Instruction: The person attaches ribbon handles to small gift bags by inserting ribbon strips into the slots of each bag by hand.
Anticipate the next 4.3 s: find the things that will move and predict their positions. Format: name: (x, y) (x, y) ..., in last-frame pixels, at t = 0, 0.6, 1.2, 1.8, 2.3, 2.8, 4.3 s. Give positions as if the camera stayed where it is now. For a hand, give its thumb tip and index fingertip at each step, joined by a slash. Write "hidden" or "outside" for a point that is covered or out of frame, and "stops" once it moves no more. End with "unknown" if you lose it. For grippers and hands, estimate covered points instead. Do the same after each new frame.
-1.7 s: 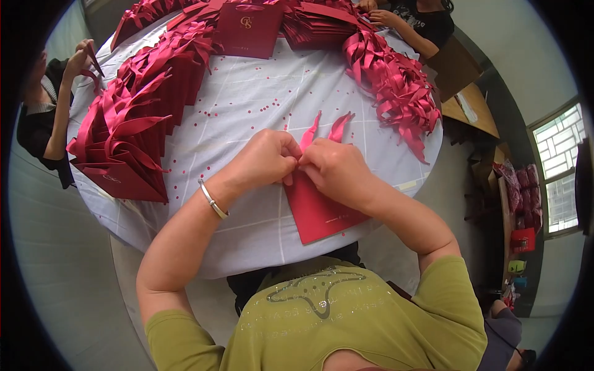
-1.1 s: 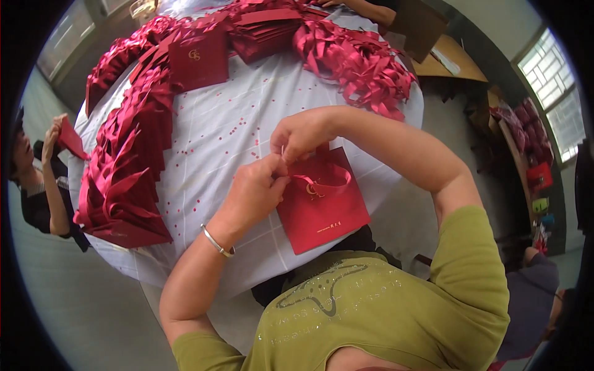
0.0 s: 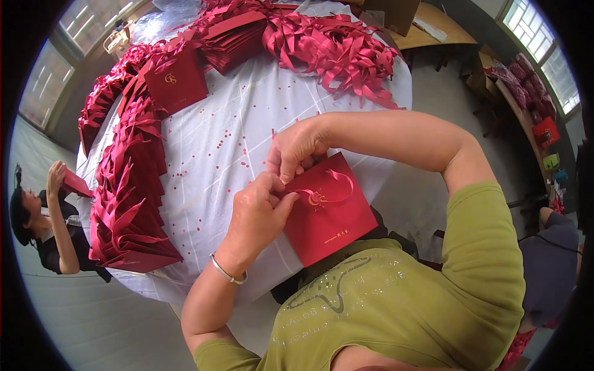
red gift bag with gold logo: (327, 209) (328, 213) (322, 203) (311, 165) (186, 85) (185, 82) (180, 86)
pink satin ribbon handle: (329, 198) (309, 184) (300, 173) (283, 135) (179, 64) (174, 63) hidden
left hand: (292, 196)/(278, 189) (288, 197)/(281, 191) (277, 187)/(265, 177) (253, 152)/(250, 152) (235, 150)/(227, 150) (240, 148)/(232, 145) (237, 155)/(231, 150)
right hand: (292, 186)/(282, 184) (268, 127)/(265, 117) (308, 118)/(316, 119) (303, 117)/(300, 112) (196, 62)/(198, 55) (204, 68)/(210, 41) (227, 57)/(230, 28)

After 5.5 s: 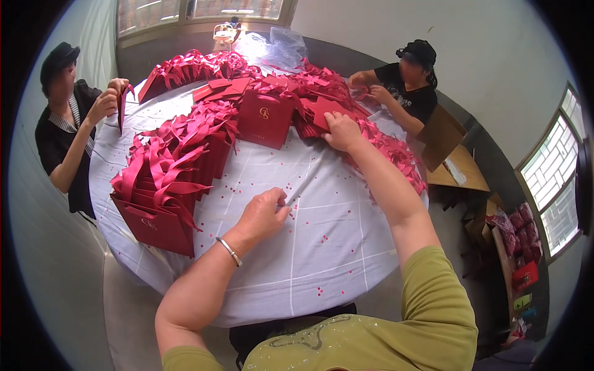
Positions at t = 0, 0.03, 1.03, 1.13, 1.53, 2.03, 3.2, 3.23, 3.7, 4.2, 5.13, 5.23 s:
red gift bag with gold logo: hidden hidden hidden hidden (322, 141) (321, 160) (290, 234) (289, 235) (294, 243) (297, 251) (296, 266) (295, 268)
pink satin ribbon handle: hidden hidden hidden hidden hidden hidden (351, 169) (351, 169) (345, 177) (343, 218) (317, 222) (317, 222)
stack of flat red gift bags: (329, 116) (329, 116) (329, 118) (330, 119) (322, 120) (327, 129) stops
left hand: (285, 208)/(281, 199) (285, 208)/(281, 199) (288, 209)/(284, 200) (287, 209)/(283, 201) (289, 211)/(284, 202) (284, 194)/(282, 190) (288, 215)/(287, 201) (288, 216)/(286, 201) (287, 222)/(289, 206) (288, 224)/(289, 209) (295, 237)/(296, 230) (296, 240)/(297, 233)
right hand: (324, 135)/(327, 117) (324, 135)/(329, 116) (331, 132)/(320, 112) (326, 136)/(315, 116) (320, 153)/(314, 129) (322, 187)/(325, 155) (304, 267)/(291, 237) (305, 267)/(292, 236) (338, 194)/(343, 188) (342, 215)/(349, 199) (317, 225)/(318, 224) (318, 225)/(318, 223)

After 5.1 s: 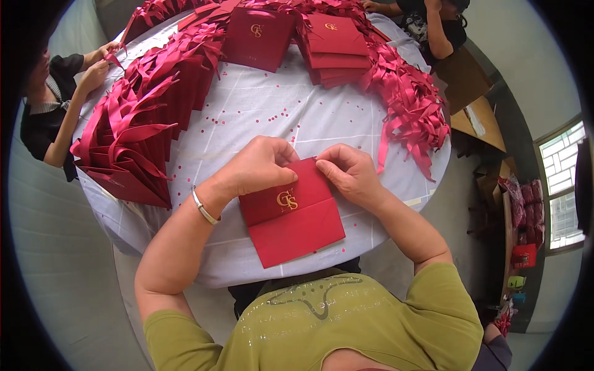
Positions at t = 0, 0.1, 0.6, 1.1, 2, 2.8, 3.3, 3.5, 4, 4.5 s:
red gift bag with gold logo: (291, 212) (289, 215) (291, 215) (292, 216) (300, 226) stops
pink satin ribbon handle: (317, 160) (318, 160) (318, 173) (311, 176) (336, 203) (331, 186) (337, 187) (341, 188) (373, 185) (356, 199)
left hand: (291, 177)/(292, 168) (292, 180)/(294, 172) (292, 179)/(295, 172) (294, 180)/(296, 172) (304, 189)/(305, 178) (302, 186)/(303, 173) (308, 188)/(308, 177) (309, 188)/(310, 180) (307, 185)/(305, 180) (291, 187)/(302, 177)
right hand: (319, 163)/(320, 160) (319, 163)/(320, 160) (319, 173)/(318, 167) (313, 181)/(315, 176) (310, 174)/(304, 170) (302, 127)/(303, 120) (335, 162)/(333, 153) (355, 193)/(356, 183) (437, 206)/(431, 177) (376, 163)/(376, 153)

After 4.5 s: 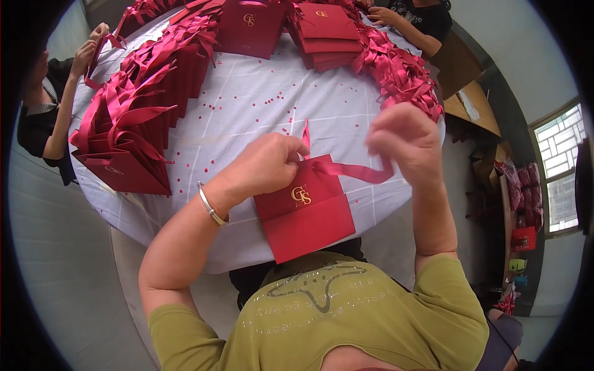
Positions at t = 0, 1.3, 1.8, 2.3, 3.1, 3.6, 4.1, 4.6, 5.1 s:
red gift bag with gold logo: (303, 209) (318, 207) (317, 207) (317, 208) (322, 212) (325, 213) (331, 215) (333, 218) (335, 223)
pink satin ribbon handle: (357, 172) (316, 152) (309, 169) (317, 151) (345, 197) (346, 201) (351, 214) (345, 221) (347, 213)
left hand: (291, 167)/(301, 157) (281, 172)/(288, 173) (283, 171)/(289, 175) (284, 172)/(290, 177) (293, 183)/(300, 176) (300, 182)/(300, 182) (307, 186)/(310, 186) (307, 188)/(309, 185) (305, 193)/(309, 187)
right hand: (375, 135)/(374, 124) (317, 165)/(309, 150) (306, 178)/(303, 173) (306, 182)/(305, 178) (343, 180)/(339, 159) (329, 165)/(324, 160) (304, 178)/(295, 174) (309, 183)/(293, 178) (300, 158)/(294, 146)

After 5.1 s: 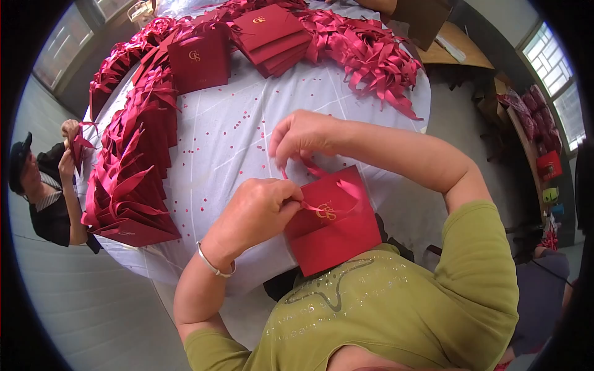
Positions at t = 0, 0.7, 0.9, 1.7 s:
pink satin ribbon handle: (342, 206) (320, 195) stops
left hand: (293, 201)/(294, 194) (292, 199)/(285, 185) stops
right hand: (280, 168)/(272, 158) (286, 128)/(288, 128) (289, 139)/(292, 136) (280, 154)/(281, 151)

